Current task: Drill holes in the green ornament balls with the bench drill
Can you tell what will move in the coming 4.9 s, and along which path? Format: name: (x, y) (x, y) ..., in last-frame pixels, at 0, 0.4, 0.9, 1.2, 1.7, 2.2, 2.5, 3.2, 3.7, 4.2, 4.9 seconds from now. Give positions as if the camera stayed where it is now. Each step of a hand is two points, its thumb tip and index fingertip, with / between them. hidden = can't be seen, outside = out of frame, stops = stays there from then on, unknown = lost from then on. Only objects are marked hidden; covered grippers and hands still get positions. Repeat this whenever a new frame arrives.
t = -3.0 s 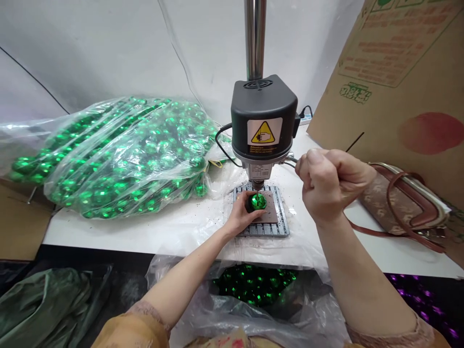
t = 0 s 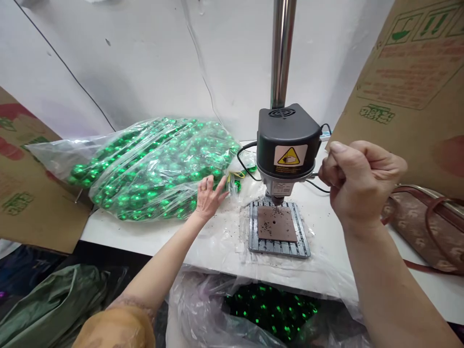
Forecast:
shiny green ornament ball: hidden hidden hidden (236, 196) (236, 196) (234, 196) (248, 201) (255, 203) (270, 210) (276, 214) (278, 217)
left hand: (225, 190)/(223, 179) (216, 175)/(216, 170) (215, 168)/(216, 174) (211, 184)/(217, 181) (231, 200)/(230, 200) (234, 200)/(237, 193) (247, 200)/(245, 191) (252, 199)/(250, 192) (270, 210)/(264, 200) (278, 220)/(272, 204) (282, 226)/(275, 209)
right hand: (332, 146)/(345, 180) (333, 149)/(344, 182) (332, 149)/(345, 183) (333, 148)/(345, 183) (333, 149)/(345, 184) (334, 150)/(345, 184) (335, 151)/(345, 184) (336, 151)/(348, 184) (337, 151)/(350, 185) (339, 150)/(352, 185) (337, 160)/(351, 194)

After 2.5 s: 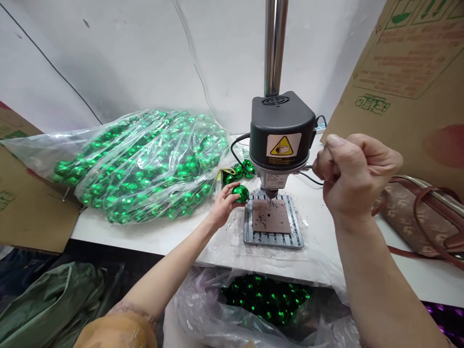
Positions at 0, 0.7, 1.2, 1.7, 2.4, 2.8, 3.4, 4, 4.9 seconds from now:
shiny green ornament ball: (241, 195) (248, 197) (263, 203) (269, 207) (272, 210) (271, 211) (272, 210) (274, 238) hidden
shiny green ornament ball: (229, 179) (229, 179) (229, 179) (229, 179) (229, 179) (229, 179) (229, 179) (229, 179) (248, 193)
left hand: (240, 194)/(239, 185) (245, 193)/(244, 186) (264, 203)/(258, 194) (272, 213)/(266, 197) (276, 219)/(268, 202) (275, 220)/(268, 202) (276, 220)/(268, 202) (285, 252)/(272, 233) (253, 195)/(250, 183)
right hand: (328, 141)/(338, 174) (329, 141)/(341, 175) (331, 140)/(343, 176) (332, 139)/(344, 176) (330, 149)/(343, 185) (327, 171)/(343, 202) (317, 191)/(339, 214) (328, 137)/(343, 173) (332, 141)/(341, 178)

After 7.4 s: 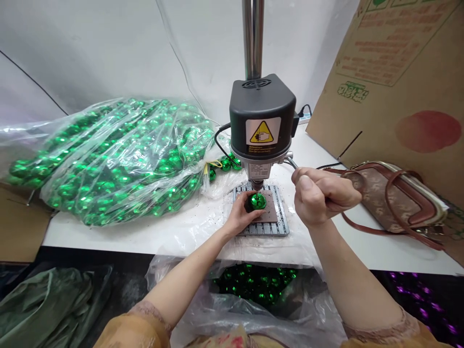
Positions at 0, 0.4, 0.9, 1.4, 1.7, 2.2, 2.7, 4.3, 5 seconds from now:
shiny green ornament ball: (258, 202) (256, 202) (264, 291) hidden hidden hidden hidden hidden hidden
shiny green ornament ball: (212, 175) (212, 175) (212, 175) (215, 173) (228, 185) (247, 195) (255, 200) (258, 200) (255, 284)
left hand: (265, 211)/(256, 193) (263, 208)/(253, 194) (249, 229)/(249, 218) (221, 180)/(223, 173) (226, 183)/(226, 177) (249, 197)/(245, 186) (258, 207)/(253, 191) (263, 210)/(255, 195) (268, 310)/(264, 273)
right hand: (297, 180)/(318, 203) (304, 138)/(319, 175) (308, 125)/(320, 163) (310, 125)/(320, 164) (310, 125)/(322, 165) (313, 126)/(323, 163) (315, 127)/(326, 164) (297, 183)/(316, 205) (307, 124)/(321, 160)

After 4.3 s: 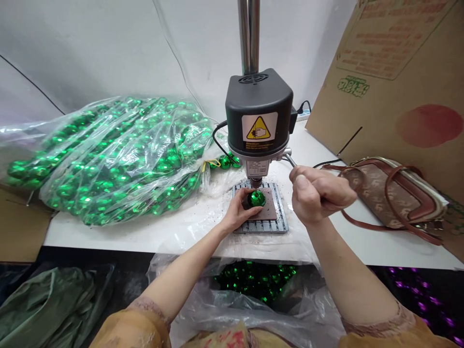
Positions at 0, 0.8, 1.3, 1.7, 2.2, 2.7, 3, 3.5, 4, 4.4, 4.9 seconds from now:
shiny green ornament ball: (257, 198) (253, 282) hidden hidden hidden hidden hidden hidden hidden hidden hidden
shiny green ornament ball: (225, 162) (225, 162) (224, 161) (231, 183) (251, 196) (257, 199) (258, 199) (258, 198) (258, 198) (258, 250) hidden
metal drill feed lever: (290, 160) (289, 153) (287, 151) (288, 152) (290, 154) (290, 154) (290, 155) (290, 158) (289, 155) (288, 148) (286, 146)
left hand: (263, 208)/(255, 192) (268, 306)/(264, 270) (232, 161)/(234, 156) (235, 188)/(233, 174) (255, 203)/(250, 189) (263, 208)/(257, 191) (263, 208)/(257, 191) (264, 208)/(257, 191) (264, 208)/(257, 191) (268, 268)/(267, 241) (236, 171)/(235, 167)
right hand: (296, 180)/(316, 202) (306, 119)/(320, 157) (305, 124)/(316, 162) (308, 123)/(319, 162) (312, 122)/(322, 161) (312, 122)/(323, 163) (308, 138)/(322, 175) (304, 163)/(319, 191) (303, 141)/(317, 177) (302, 99)/(316, 134) (301, 103)/(316, 135)

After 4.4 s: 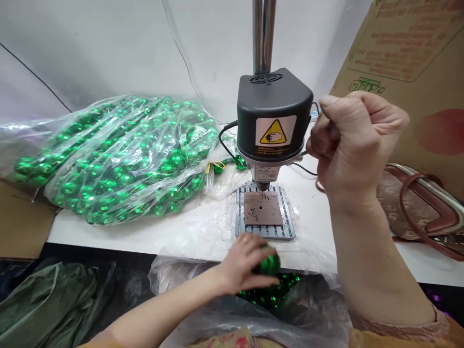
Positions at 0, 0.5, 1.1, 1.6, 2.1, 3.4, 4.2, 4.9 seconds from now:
shiny green ornament ball: (241, 163) (239, 163) (235, 186) (256, 199) (263, 203) (264, 204) (270, 288) hidden
metal drill feed lever: (304, 153) (303, 151) (304, 152) (306, 155) (305, 155) (304, 164) (304, 157) (302, 155)
left hand: (274, 277)/(273, 248) (241, 173)/(239, 168) (237, 181)/(231, 178) (258, 201)/(253, 189) (269, 213)/(261, 194) (269, 213)/(260, 195) (277, 323)/(277, 287) (235, 171)/(229, 167)
right hand: (323, 101)/(338, 139) (322, 105)/(339, 141) (327, 101)/(338, 141) (326, 102)/(338, 143) (327, 103)/(341, 147) (314, 182)/(335, 207) (327, 118)/(342, 160) (327, 124)/(338, 166)

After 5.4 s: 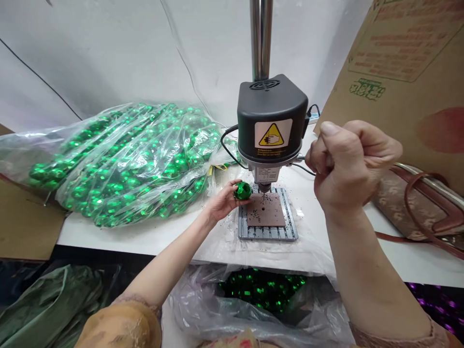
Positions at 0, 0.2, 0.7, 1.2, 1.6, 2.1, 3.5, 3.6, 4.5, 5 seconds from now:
shiny green ornament ball: (243, 191) (244, 194) (257, 200) (263, 200) (264, 200) (268, 206) (268, 205) (267, 206) hidden hidden
left hand: (239, 185)/(241, 181) (245, 190)/(242, 183) (257, 198)/(247, 190) (262, 205)/(257, 190) (263, 205)/(257, 191) (270, 210)/(261, 197) (271, 211)/(261, 198) (271, 211)/(261, 197) (251, 232)/(258, 227) unknown
right hand: (323, 127)/(336, 167) (323, 126)/(334, 166) (326, 123)/(338, 166) (332, 123)/(335, 164) (331, 124)/(336, 164) (328, 124)/(337, 166) (314, 180)/(334, 205) (308, 186)/(329, 209) (322, 122)/(333, 160) (321, 124)/(333, 162)

